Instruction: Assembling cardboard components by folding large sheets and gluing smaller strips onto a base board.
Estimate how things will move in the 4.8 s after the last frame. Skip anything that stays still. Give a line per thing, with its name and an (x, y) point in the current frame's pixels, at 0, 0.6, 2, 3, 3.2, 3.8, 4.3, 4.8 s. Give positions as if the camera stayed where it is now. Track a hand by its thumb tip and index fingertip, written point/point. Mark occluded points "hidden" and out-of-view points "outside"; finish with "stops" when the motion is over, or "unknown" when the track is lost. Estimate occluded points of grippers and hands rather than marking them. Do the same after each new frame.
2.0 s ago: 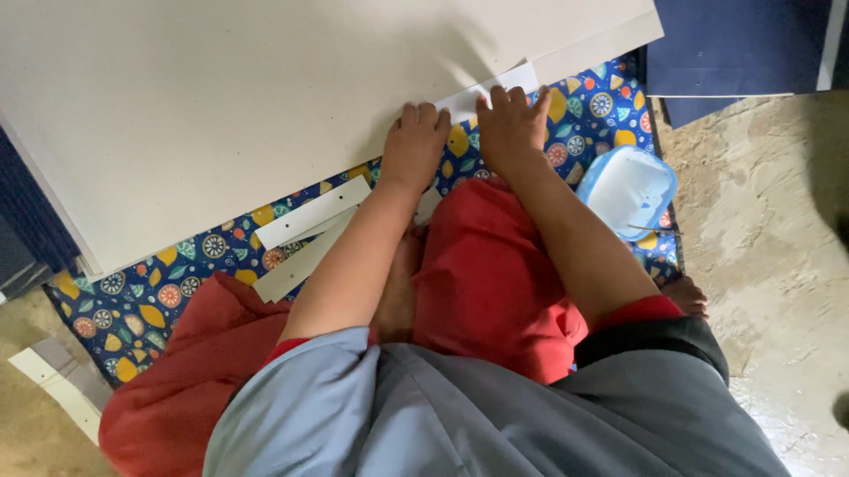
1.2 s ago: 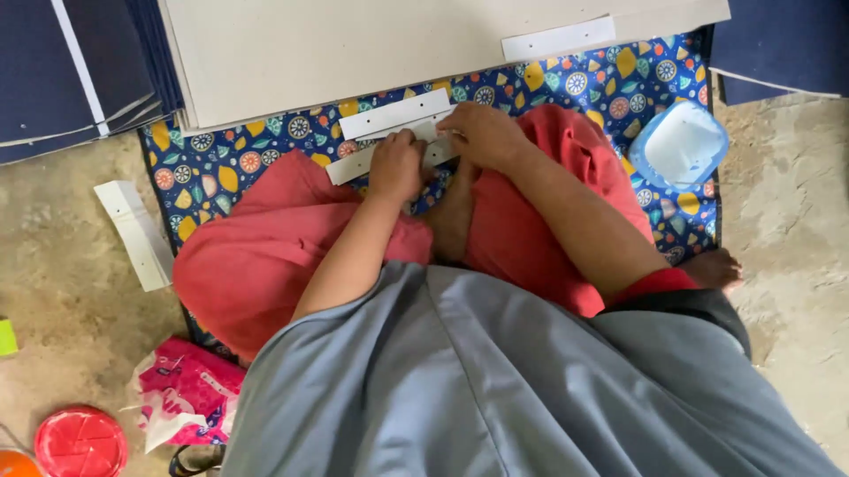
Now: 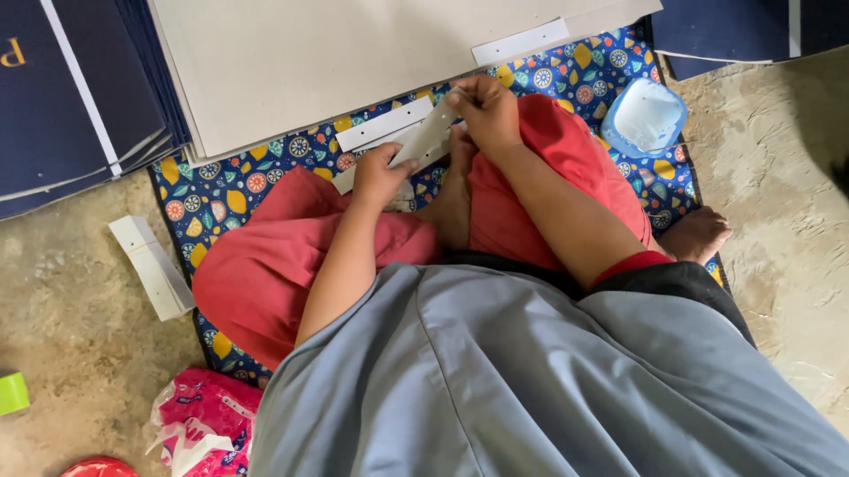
white two-hole cardboard strip: (427, 133) (431, 109) (608, 63) (646, 80) stops
thin glue brush: (663, 148) (663, 148) hidden (649, 116) (630, 119) (678, 105) (669, 99) (652, 105)
left hand: (413, 165)/(401, 150) (418, 155)/(418, 142) (556, 113)/(556, 82) (601, 110)/(597, 96) (601, 111)/(599, 97) (598, 113)/(598, 92) (589, 114)/(603, 92) (587, 113)/(602, 90)
right hand: (451, 99)/(453, 87) (417, 116)/(432, 98) (707, 95)/(709, 90) (655, 113)/(664, 106) (642, 116)/(646, 114) (725, 108)/(715, 122) (684, 99)/(685, 105) (672, 107)/(678, 112)

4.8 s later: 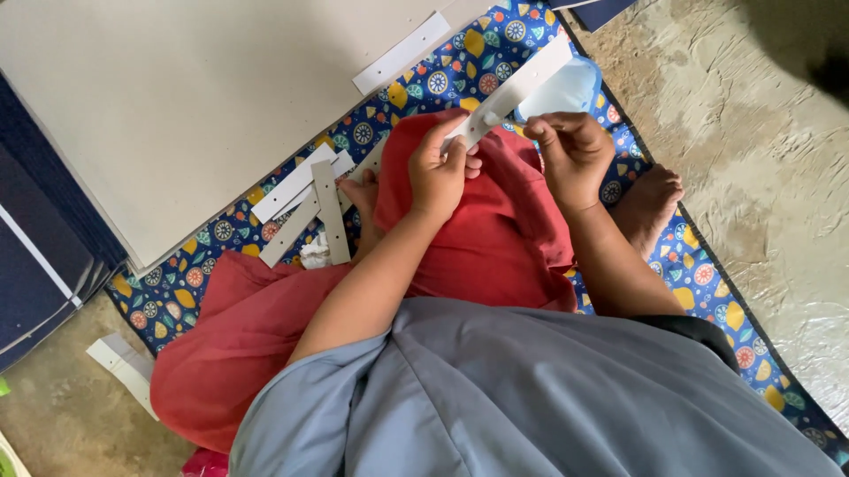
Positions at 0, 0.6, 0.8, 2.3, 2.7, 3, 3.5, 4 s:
white two-hole cardboard strip: (508, 95) (505, 93) (507, 94) (505, 100) (501, 98) (506, 104) (449, 124) (329, 162)
thin glue brush: (513, 123) (516, 122) (533, 107) (539, 101) (574, 86) (584, 118) hidden hidden
left hand: (459, 142)/(465, 116) (457, 143)/(463, 116) (459, 142)/(465, 116) (459, 143)/(465, 118) (456, 143)/(462, 119) (458, 143)/(466, 122) (396, 181)/(398, 170) (317, 210)/(238, 201)
right hand: (532, 121)/(543, 124) (532, 124)/(543, 125) (547, 111)/(555, 114) (561, 99)/(566, 102) (603, 82)/(604, 89) (595, 120)/(602, 118) (564, 103)/(551, 74) (439, 132)/(448, 92)

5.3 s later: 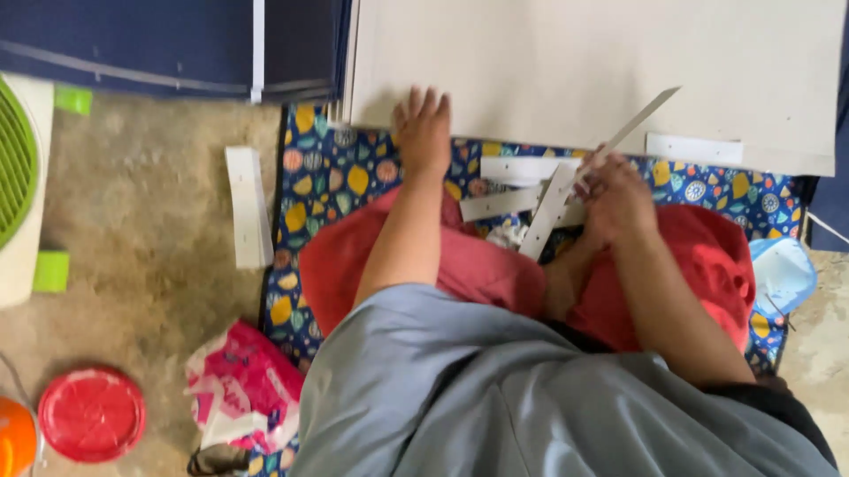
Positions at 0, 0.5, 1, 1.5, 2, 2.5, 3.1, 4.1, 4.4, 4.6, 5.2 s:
large navy and beige cardboard sheet: (590, 73) (592, 88) (597, 96) (588, 97) (592, 100) (580, 103) (573, 105) (553, 108) (553, 111) stops
white two-hole cardboard strip: (629, 129) (584, 126) (534, 139) (536, 137) (521, 149) (435, 109) (456, 107) (461, 146) stops
left hand: (442, 123)/(445, 97) (439, 141)/(442, 114) (440, 165)/(441, 133) (426, 159)/(425, 150) (430, 151)/(419, 151) (423, 157)/(424, 149) (430, 156)/(431, 153) (424, 150)/(408, 160) stops
right hand: (606, 166)/(612, 155) (561, 172)/(572, 150) (525, 181)/(534, 155) (526, 176)/(534, 149) (513, 182)/(522, 154) (449, 145)/(445, 126) (490, 140)/(481, 106) (509, 156)/(505, 131) (508, 156)/(503, 135) stops

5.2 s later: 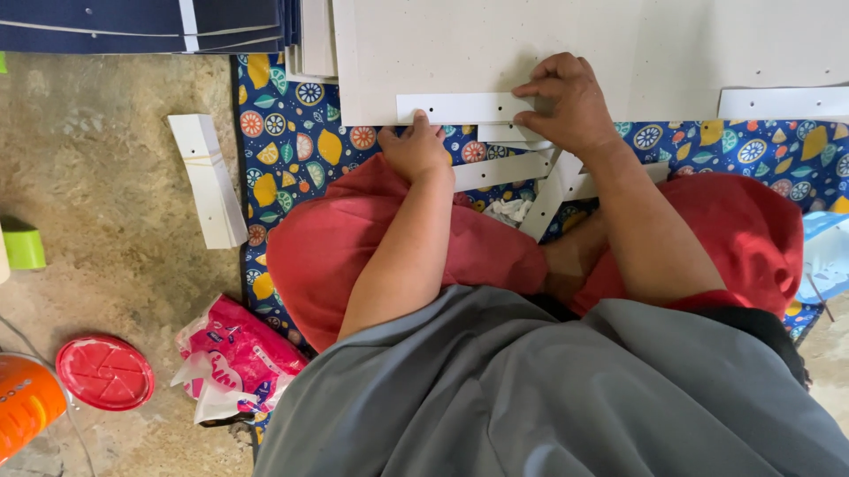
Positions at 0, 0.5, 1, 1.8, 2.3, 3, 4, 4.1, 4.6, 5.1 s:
large navy and beige cardboard sheet: (597, 58) (598, 60) (598, 55) (610, 44) (616, 42) (616, 42) (616, 42) (616, 42) (606, 49) (607, 47)
white two-hole cardboard strip: (464, 109) (465, 108) (465, 106) (459, 75) (455, 69) (458, 70) (464, 73) (463, 73) (460, 88) (460, 90)
left hand: (417, 113)/(394, 123) (417, 113)/(399, 121) (417, 112)/(397, 119) (411, 75)/(394, 72) (425, 71)/(408, 21) (470, 105)/(466, 61) (462, 103)/(432, 56) (453, 101)/(409, 52) (425, 107)/(389, 55) (418, 112)/(417, 80)
right hand: (521, 121)/(519, 95) (523, 121)/(517, 96) (512, 125)/(511, 98) (510, 98)/(507, 72) (507, 91)/(504, 68) (499, 102)/(496, 72) (541, 101)/(530, 74) (541, 102)/(535, 74) (532, 115)/(521, 83) (521, 112)/(510, 91)

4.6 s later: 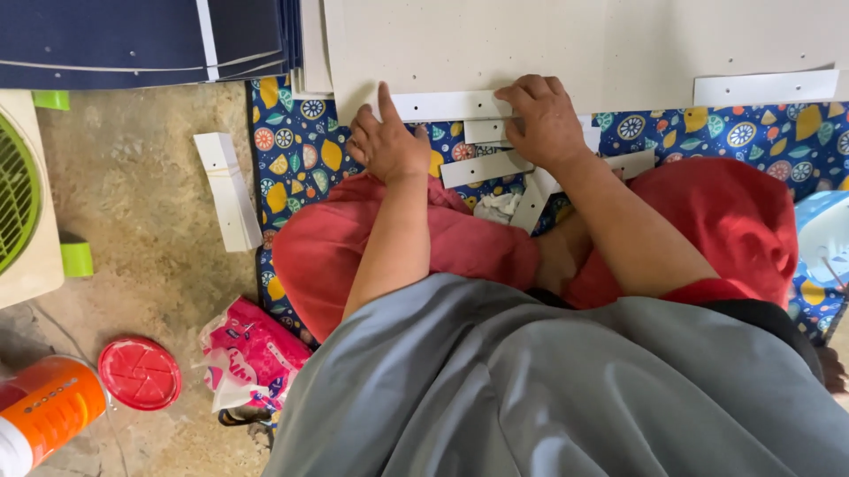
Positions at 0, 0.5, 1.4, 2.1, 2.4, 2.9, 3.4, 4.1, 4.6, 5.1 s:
large navy and beige cardboard sheet: (586, 56) (587, 54) (585, 55) (585, 56) (583, 55) (586, 54) (585, 54) (589, 42) (589, 42) outside
left hand: (419, 127)/(381, 85) (413, 132)/(408, 103) (412, 130)/(405, 105) (411, 129)/(404, 100) (409, 130)/(397, 94) (410, 128)/(406, 119) (410, 124)/(407, 114) (407, 123)/(406, 97) (415, 126)/(417, 82) (403, 141)/(411, 91)
right hand: (516, 123)/(501, 95) (507, 121)/(494, 104) (500, 119)/(489, 107) (502, 122)/(489, 105) (501, 123)/(488, 106) (501, 122)/(487, 106) (503, 117)/(490, 101) (504, 105)/(492, 87) (485, 111)/(484, 78) (683, 61)/(694, 31)

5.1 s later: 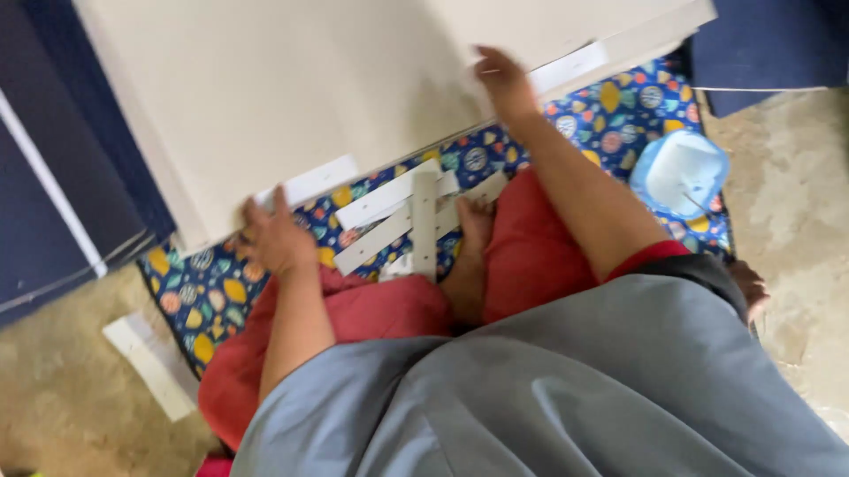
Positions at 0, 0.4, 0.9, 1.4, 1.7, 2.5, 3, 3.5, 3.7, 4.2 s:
large navy and beige cardboard sheet: (345, 80) (381, 43) (415, 4) outside outside (418, 7) (444, 4) (587, 96) (678, 152) (600, 192)
white two-hole cardboard strip: (305, 184) (314, 194) (362, 174) (362, 174) (362, 174) (362, 174) (343, 183) (390, 77) (355, 57) (322, 138)
left hand: (294, 230)/(281, 187) (284, 233)/(274, 205) (497, 108)/(505, 75) (520, 82)/(516, 29) (529, 92)/(524, 54) (543, 78)/(542, 37) (619, 130)/(635, 65) (558, 233)/(597, 191) (495, 275)/(552, 251) (446, 306)/(461, 284)
right hand: (483, 77)/(478, 53) (686, 85)/(693, 61) outside (537, 105)/(538, 104) (538, 112)/(542, 99) (619, 40)/(622, 18) (661, 70)/(669, 56) (695, 203)/(722, 153) (646, 288)/(633, 235) (534, 264)/(542, 259)

